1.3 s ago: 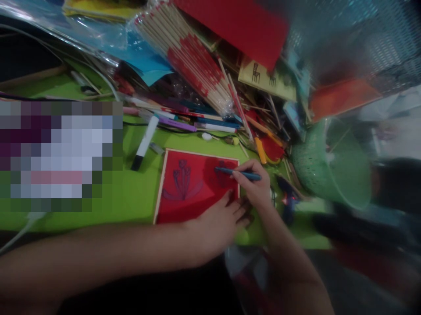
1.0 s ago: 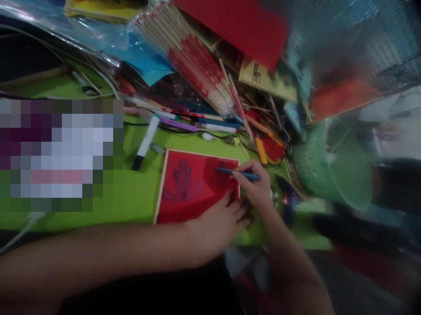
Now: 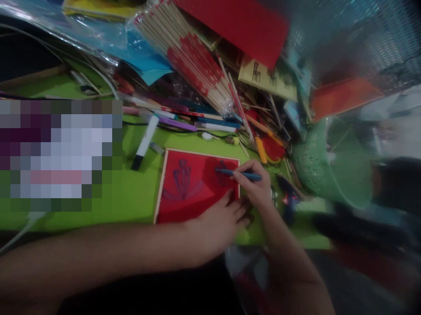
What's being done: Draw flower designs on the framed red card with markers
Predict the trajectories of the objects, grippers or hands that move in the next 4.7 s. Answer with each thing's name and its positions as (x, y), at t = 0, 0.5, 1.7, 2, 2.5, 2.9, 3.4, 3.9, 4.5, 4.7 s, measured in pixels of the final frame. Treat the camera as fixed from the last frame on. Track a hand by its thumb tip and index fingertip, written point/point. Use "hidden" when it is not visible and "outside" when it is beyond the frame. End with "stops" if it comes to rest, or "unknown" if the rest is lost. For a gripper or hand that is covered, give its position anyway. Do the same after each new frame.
blue marker: (238, 174) (239, 175) (246, 172) (249, 172) (249, 175) (249, 174) (249, 175) (249, 176) (249, 179) (248, 181)
right hand: (232, 172)/(237, 173) (232, 172)/(236, 174) (242, 169)/(247, 172) (244, 169)/(250, 172) (244, 170)/(249, 174) (244, 170)/(248, 173) (243, 171)/(247, 174) (243, 173)/(247, 176) (242, 176)/(246, 178) (241, 177)/(245, 179)

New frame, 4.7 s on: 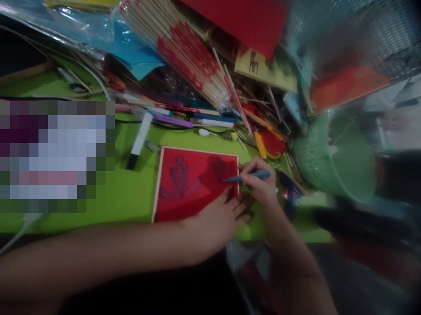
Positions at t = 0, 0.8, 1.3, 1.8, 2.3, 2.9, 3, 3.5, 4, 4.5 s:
blue marker: (247, 177) (249, 173) (249, 169) (244, 167) stops
left hand: (233, 227)/(250, 214) (234, 228)/(250, 214) (207, 250)/(222, 213) (156, 209)/(168, 187) (156, 205)/(168, 183) stops
right hand: (240, 174)/(244, 176) (242, 168)/(247, 171) (242, 165)/(248, 166) (238, 163)/(244, 166) stops

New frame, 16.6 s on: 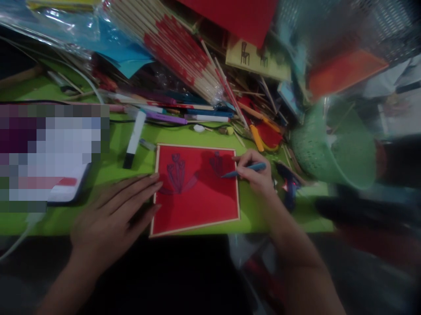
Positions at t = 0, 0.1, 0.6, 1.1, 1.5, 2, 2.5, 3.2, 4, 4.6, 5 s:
blue marker: (243, 171) (244, 170) (252, 160) (247, 180) (246, 181) (245, 179) (247, 177) (249, 173) stops
left hand: (155, 201)/(163, 180) (155, 202)/(165, 180) (153, 201)/(161, 181) (150, 209)/(160, 191) (158, 226)/(177, 213) (158, 227)/(175, 215) (159, 230)/(174, 215) (159, 229)/(175, 214) stops
right hand: (236, 167)/(240, 170) (236, 166)/(241, 168) (245, 161)/(245, 154) (240, 177)/(243, 177) (239, 178)/(243, 179) (238, 176)/(242, 178) (238, 174)/(243, 176) (242, 170)/(246, 172) stops

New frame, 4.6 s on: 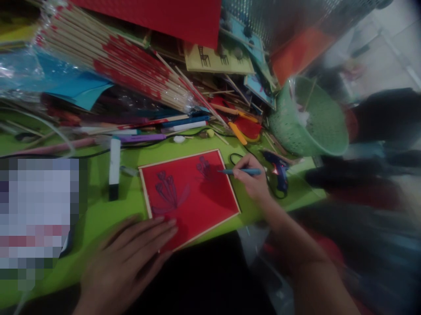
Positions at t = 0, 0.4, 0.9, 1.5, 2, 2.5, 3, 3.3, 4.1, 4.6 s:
right hand: (233, 170)/(237, 172) (233, 169)/(237, 171) (233, 172)/(237, 173) (228, 177)/(233, 178) (228, 177)/(232, 177) (229, 172)/(234, 174) (229, 171)/(235, 173) (231, 169)/(236, 171) stops

